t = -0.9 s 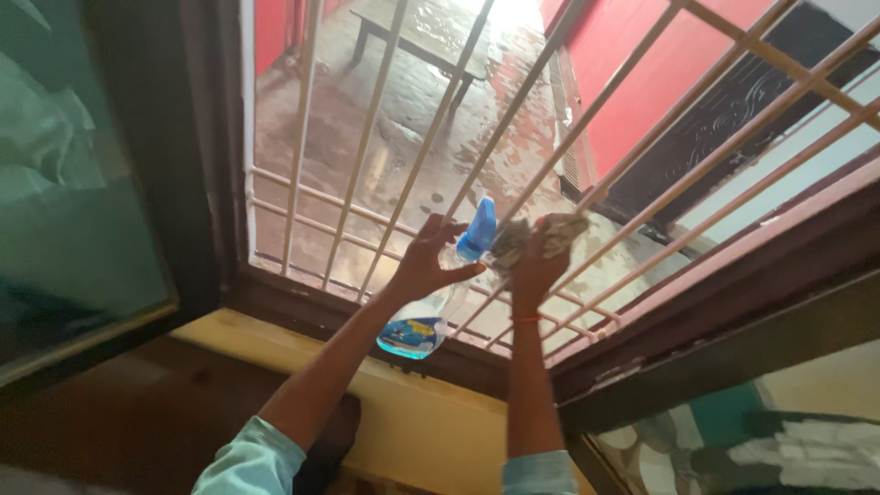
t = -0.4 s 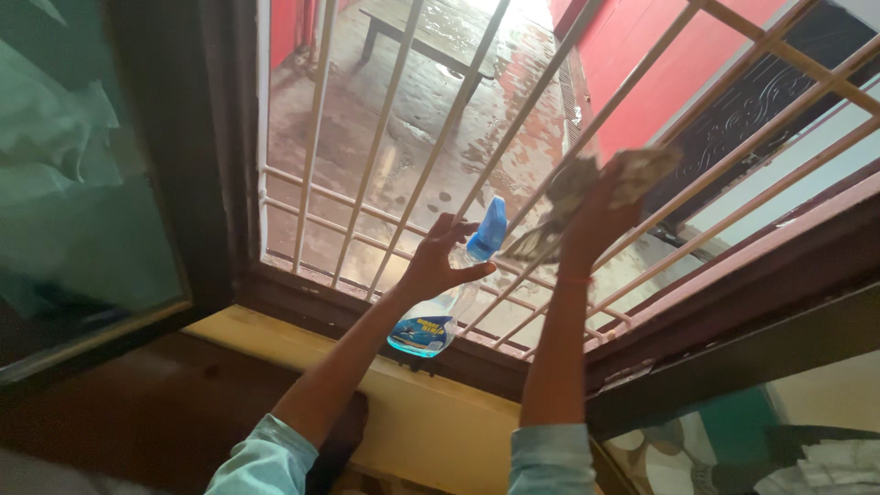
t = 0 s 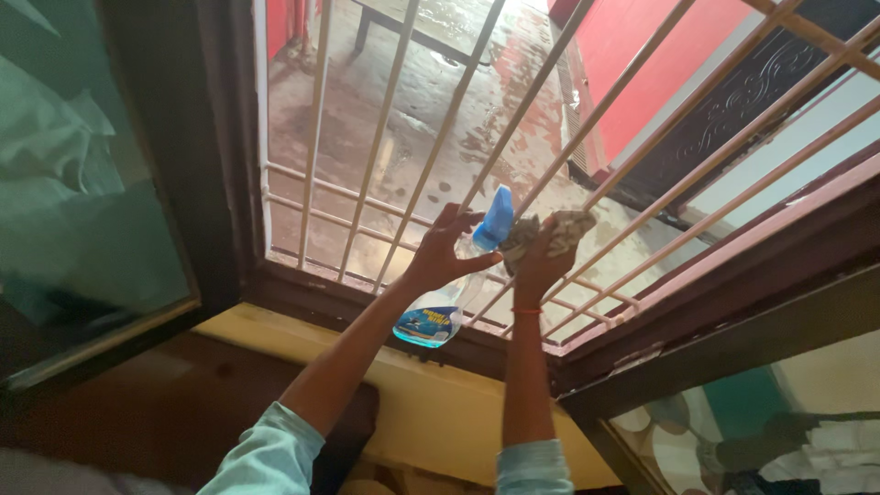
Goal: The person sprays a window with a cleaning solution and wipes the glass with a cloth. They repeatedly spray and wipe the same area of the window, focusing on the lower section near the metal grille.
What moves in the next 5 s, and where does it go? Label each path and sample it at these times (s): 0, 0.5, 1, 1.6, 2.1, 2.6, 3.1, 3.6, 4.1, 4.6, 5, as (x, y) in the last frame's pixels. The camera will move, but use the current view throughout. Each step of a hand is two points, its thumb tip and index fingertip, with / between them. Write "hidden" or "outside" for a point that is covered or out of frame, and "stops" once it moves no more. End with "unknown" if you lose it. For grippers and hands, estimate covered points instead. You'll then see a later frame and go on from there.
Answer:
patterned beige cloth: (547, 238) (584, 202) (597, 191) (548, 242) (640, 147) (547, 239) (647, 130) (549, 236) (615, 165) (535, 244) (586, 194)
left hand: (496, 260)/(484, 214) (500, 260)/(488, 214) (499, 260)/(489, 214) (500, 257)/(488, 212) (499, 265)/(488, 220) (500, 258)/(486, 212) (498, 260)/(486, 215) (499, 261)/(489, 215) (510, 249)/(497, 196) (505, 241)/(494, 189) (501, 246)/(491, 195)
right hand: (550, 221)/(561, 217) (599, 173)/(629, 174) (604, 166)/(609, 163) (547, 223)/(570, 216) (662, 114)/(671, 111) (549, 222)/(568, 214) (673, 97)/(691, 87) (555, 217)/(587, 215) (632, 133)/(640, 130) (534, 230)/(547, 222) (590, 162)/(593, 167)

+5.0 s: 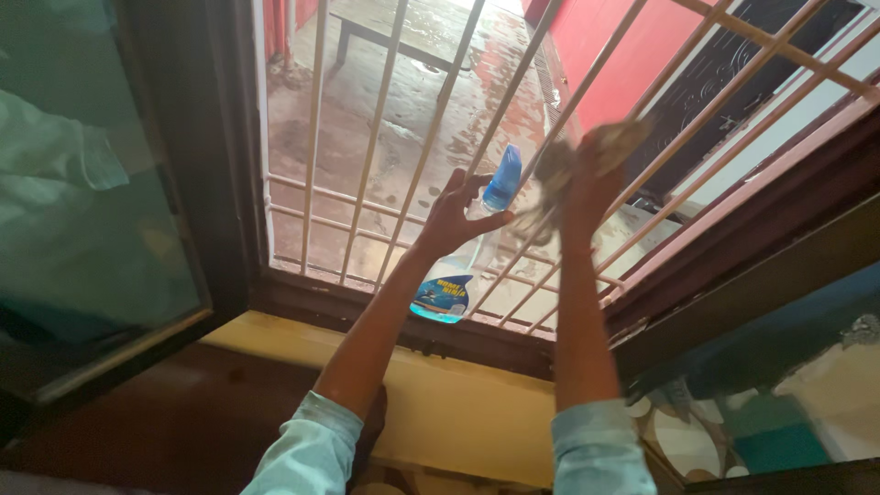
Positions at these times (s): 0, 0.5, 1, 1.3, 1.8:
clear spray bottle with blue nozzle: (462, 247) (460, 247) (466, 251) (470, 255) (471, 267)
patterned beige cloth: (584, 168) (553, 201) (548, 231) (584, 142) (517, 213)
left hand: (509, 221)/(495, 175) (506, 221)/(493, 175) (508, 216)/(495, 180) (491, 207)/(494, 185) (488, 221)/(484, 190)
right hand: (586, 137)/(588, 142) (563, 181)/(576, 177) (558, 215)/(567, 209) (595, 132)/(589, 121) (505, 191)/(494, 193)

